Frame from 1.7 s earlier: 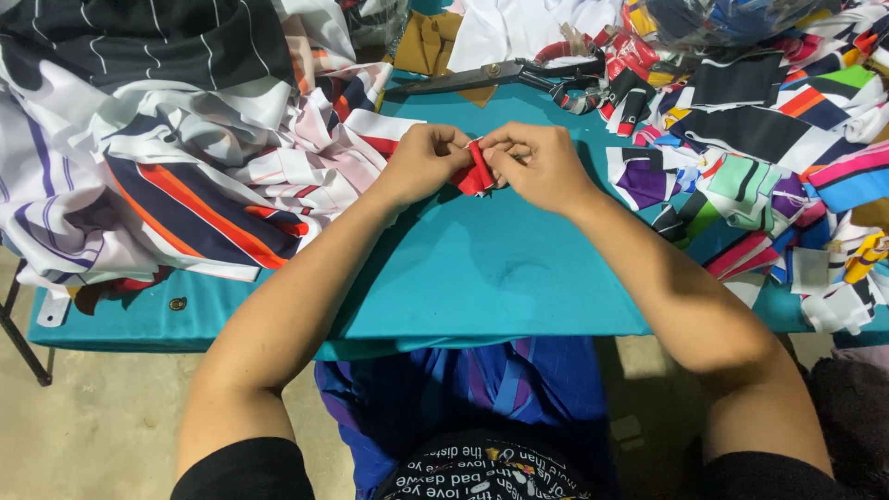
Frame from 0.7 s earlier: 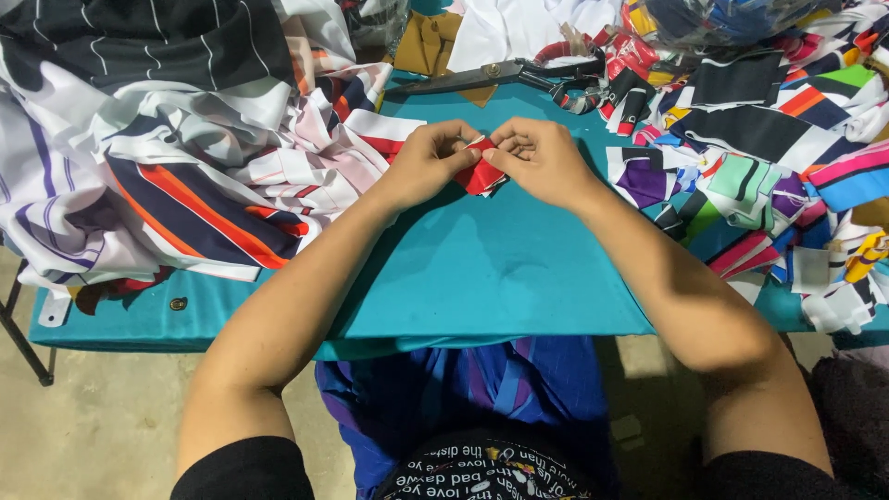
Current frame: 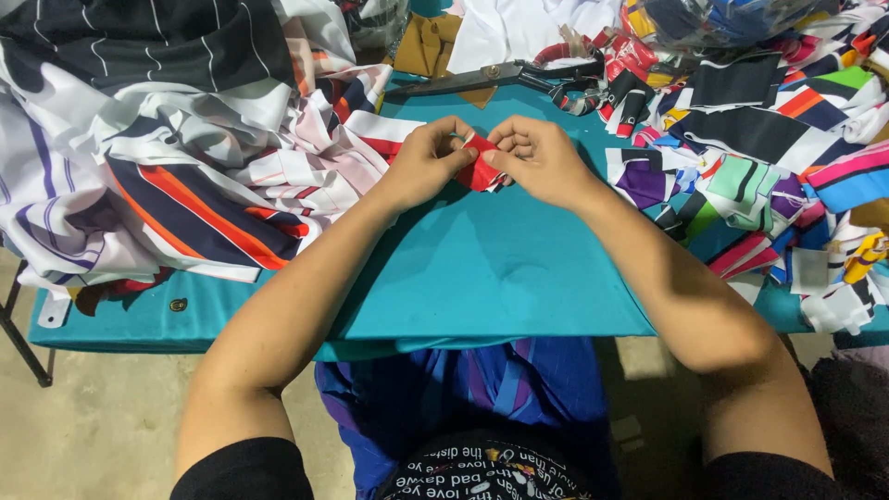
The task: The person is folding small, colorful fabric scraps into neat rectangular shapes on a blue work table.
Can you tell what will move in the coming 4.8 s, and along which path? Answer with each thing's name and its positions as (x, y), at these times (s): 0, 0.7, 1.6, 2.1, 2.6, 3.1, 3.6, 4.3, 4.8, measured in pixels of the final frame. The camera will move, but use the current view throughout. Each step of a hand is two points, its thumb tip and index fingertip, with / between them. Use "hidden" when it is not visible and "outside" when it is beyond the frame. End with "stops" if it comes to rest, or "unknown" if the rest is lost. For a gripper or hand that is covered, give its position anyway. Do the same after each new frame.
red fabric scrap: (481, 165) (489, 152) (487, 156) (485, 141) outside outside stops
left hand: (473, 154)/(479, 149) (477, 149)/(482, 142) (481, 157)/(484, 141) (468, 138)/(468, 129) (461, 138)/(466, 137) (467, 141)/(473, 140) (477, 148)/(477, 140) (666, 191)/(691, 177) (643, 191)/(652, 194)
right hand: (492, 157)/(489, 147) (490, 147)/(486, 140) (493, 153)/(486, 143) (499, 141)/(490, 129) outside (449, 16)/(453, 17) (635, 162)/(618, 129) (668, 176)/(643, 166) (694, 188)/(697, 223)

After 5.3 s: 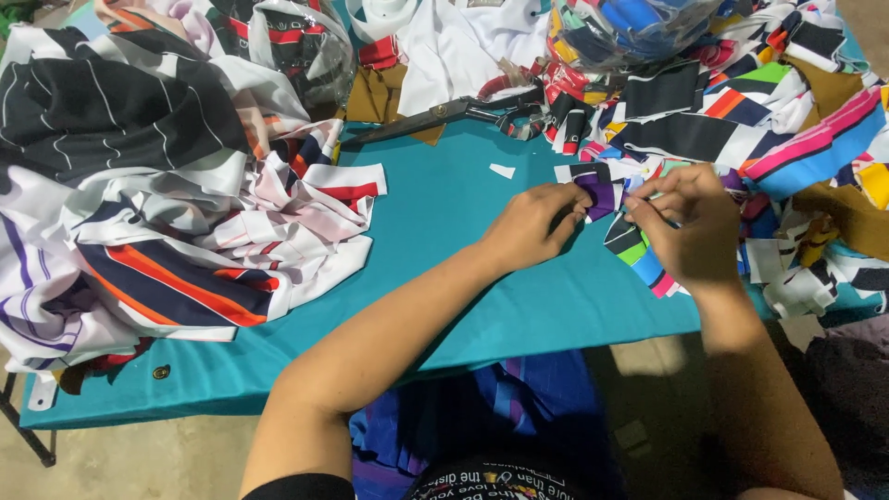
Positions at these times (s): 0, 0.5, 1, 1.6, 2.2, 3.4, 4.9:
purple and white fabric strip: (599, 194) (601, 189) (602, 191) (598, 191) (598, 207) (622, 169) (485, 194)
left hand: (575, 214)/(584, 210) (578, 220)/(590, 204) (580, 227)/(588, 204) (574, 219)/(585, 195) (581, 209)/(585, 199) (599, 170)/(598, 186) (461, 199)/(478, 200)
right hand: (630, 201)/(660, 190) (636, 240)/(634, 224) (696, 189)/(664, 169) (635, 165)/(639, 152) (630, 167)/(622, 168) (656, 153)/(656, 146) (611, 186)/(602, 175)

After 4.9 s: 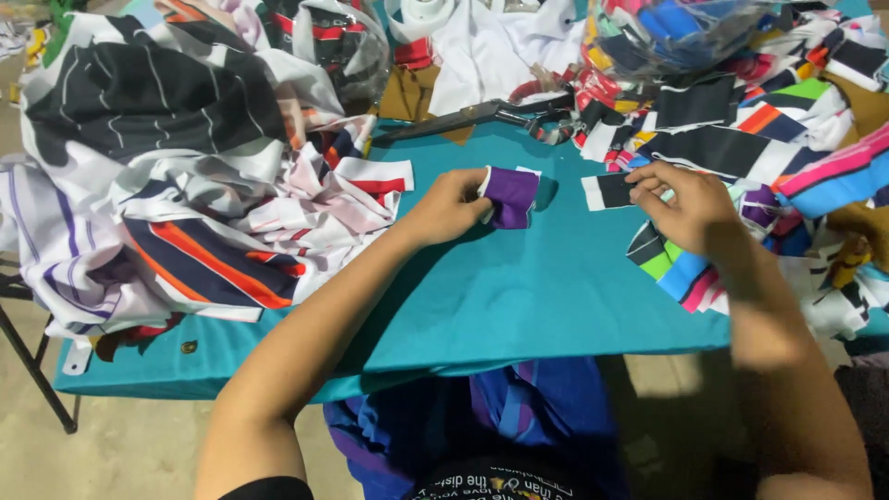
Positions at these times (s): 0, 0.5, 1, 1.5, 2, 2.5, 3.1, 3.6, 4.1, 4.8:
purple and white fabric strip: (510, 196) (479, 185) (467, 169) (469, 168) (479, 173) (475, 171) (481, 172) (471, 158) (463, 171) (482, 168)
left hand: (488, 199)/(505, 201) (480, 168)/(484, 183) (460, 153)/(470, 159) (476, 169)/(479, 158) (456, 152)/(465, 173) (463, 167)/(468, 159) (458, 163)/(477, 153) (389, 123)/(399, 113) (407, 146)/(428, 121) (451, 152)/(454, 174)
right hand: (639, 195)/(630, 184) (529, 156)/(512, 121) (502, 170)/(504, 157) (476, 170)/(486, 146) (501, 152)/(498, 176) (500, 158)/(491, 169) (493, 162)/(479, 143) (546, 148)/(529, 159) (479, 181)/(479, 142) (513, 146)/(502, 139)

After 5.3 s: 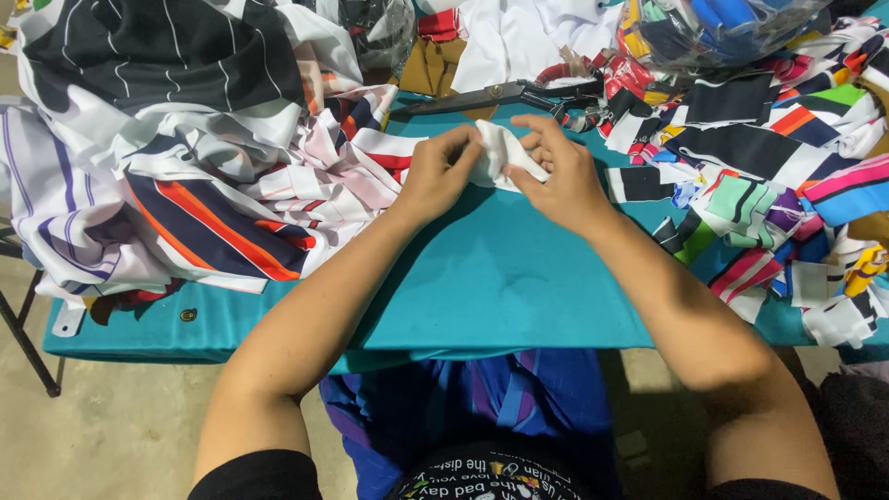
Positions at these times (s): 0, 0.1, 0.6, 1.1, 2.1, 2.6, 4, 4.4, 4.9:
purple and white fabric strip: (503, 156) (500, 158) (509, 161) (504, 148) (520, 163) (524, 154) (512, 163) (513, 155) (515, 148)
left hand: (481, 138)/(485, 155) (475, 130)/(480, 147) (491, 149)/(496, 156) (448, 107)/(465, 114) (454, 116)/(467, 104) (501, 159)/(507, 138) (474, 148)/(490, 133) (458, 127)/(472, 115) (454, 119)/(470, 109)
right hand: (514, 168)/(514, 123) (520, 163)/(518, 128) (513, 157)/(510, 132) (540, 135)/(537, 130) (560, 130)/(550, 145) (500, 170)/(498, 150) (516, 156)/(516, 138) (527, 163)/(523, 156) (538, 157)/(541, 145)

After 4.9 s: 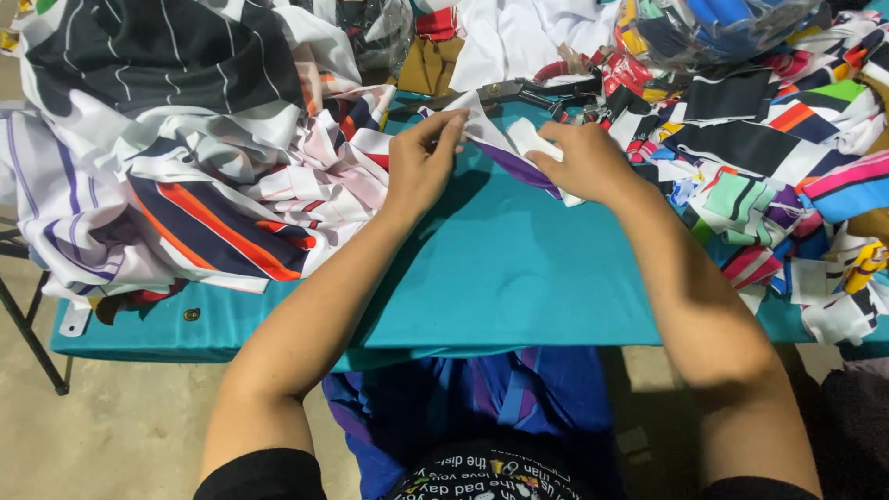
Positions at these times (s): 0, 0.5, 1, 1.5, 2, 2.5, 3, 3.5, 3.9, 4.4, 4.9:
purple and white fabric strip: (514, 149) (538, 135) (508, 157) (501, 163) (510, 164) (497, 168) (513, 160) (512, 163) (510, 160) (508, 169) (508, 169)
left hand: (453, 121)/(469, 110) (461, 155)/(490, 116) (457, 150)/(485, 129) (440, 132)/(464, 100) (459, 144)/(490, 111) (462, 139)/(487, 110) (457, 137)/(478, 130) (471, 140)/(487, 125) (480, 145)/(484, 112) (475, 144)/(487, 115) (485, 149)/(488, 126)
right hand: (537, 157)/(541, 145) (542, 98)/(563, 118) (504, 144)/(497, 140) (511, 160)/(524, 176) (517, 150)/(511, 150) (505, 173)/(506, 179) (518, 139)/(515, 156) (504, 145)/(501, 137) (501, 145)/(499, 136) (497, 146)/(494, 156) (498, 139)/(528, 180)

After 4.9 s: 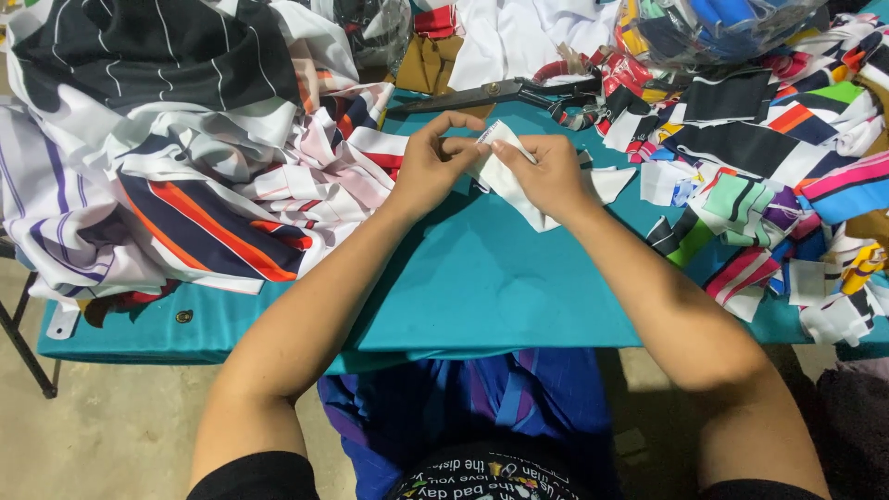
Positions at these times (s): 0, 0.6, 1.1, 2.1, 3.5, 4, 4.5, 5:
purple and white fabric strip: (506, 169) (510, 176) (503, 169) (488, 154) (491, 137) (497, 129) (524, 125) (540, 160)
left hand: (483, 149)/(486, 126) (488, 158)/(490, 159) (477, 131)/(484, 147) (448, 95)/(456, 95) (386, 102)/(372, 102) (400, 102)/(388, 89) (416, 123)/(410, 113) (444, 193)/(451, 165)
right hand: (496, 139)/(526, 181) (499, 134)/(528, 181) (503, 131)/(532, 178) (491, 172)/(499, 179) (592, 140)/(593, 159) (591, 142)/(596, 139) (625, 104)/(626, 104) (638, 105)/(636, 108)

